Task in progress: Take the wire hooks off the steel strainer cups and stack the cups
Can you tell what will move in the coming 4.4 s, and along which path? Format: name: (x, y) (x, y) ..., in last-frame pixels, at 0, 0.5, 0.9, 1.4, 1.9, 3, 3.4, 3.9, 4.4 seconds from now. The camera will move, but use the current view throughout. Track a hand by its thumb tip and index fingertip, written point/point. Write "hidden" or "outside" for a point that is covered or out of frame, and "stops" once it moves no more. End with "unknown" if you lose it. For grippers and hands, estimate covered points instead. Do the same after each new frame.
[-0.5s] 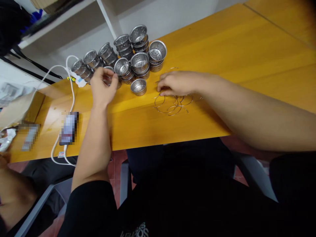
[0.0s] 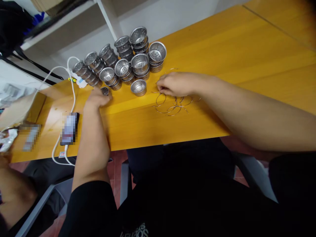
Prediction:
perforated steel strainer cup: hidden (114, 87) (128, 81) (129, 82) (131, 81) (130, 78) (131, 80) (134, 81) (141, 84)
thin curved wire hook: hidden (158, 86) (157, 80) (156, 74) (155, 73) (158, 77) (154, 74) (149, 74) (146, 80)
right hand: (163, 91)/(161, 94) (160, 90)/(158, 89) (156, 86)/(152, 85) (151, 76)/(148, 75) (151, 74)/(148, 72) (148, 73)/(152, 75) (146, 77)/(153, 77) (141, 81)/(149, 78) (138, 85)/(145, 83)

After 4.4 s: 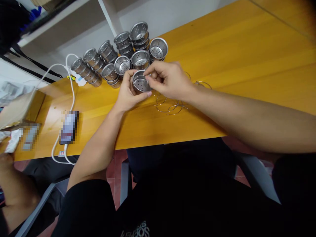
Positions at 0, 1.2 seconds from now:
left hand: (146, 102)/(141, 73) (154, 99)/(146, 71)

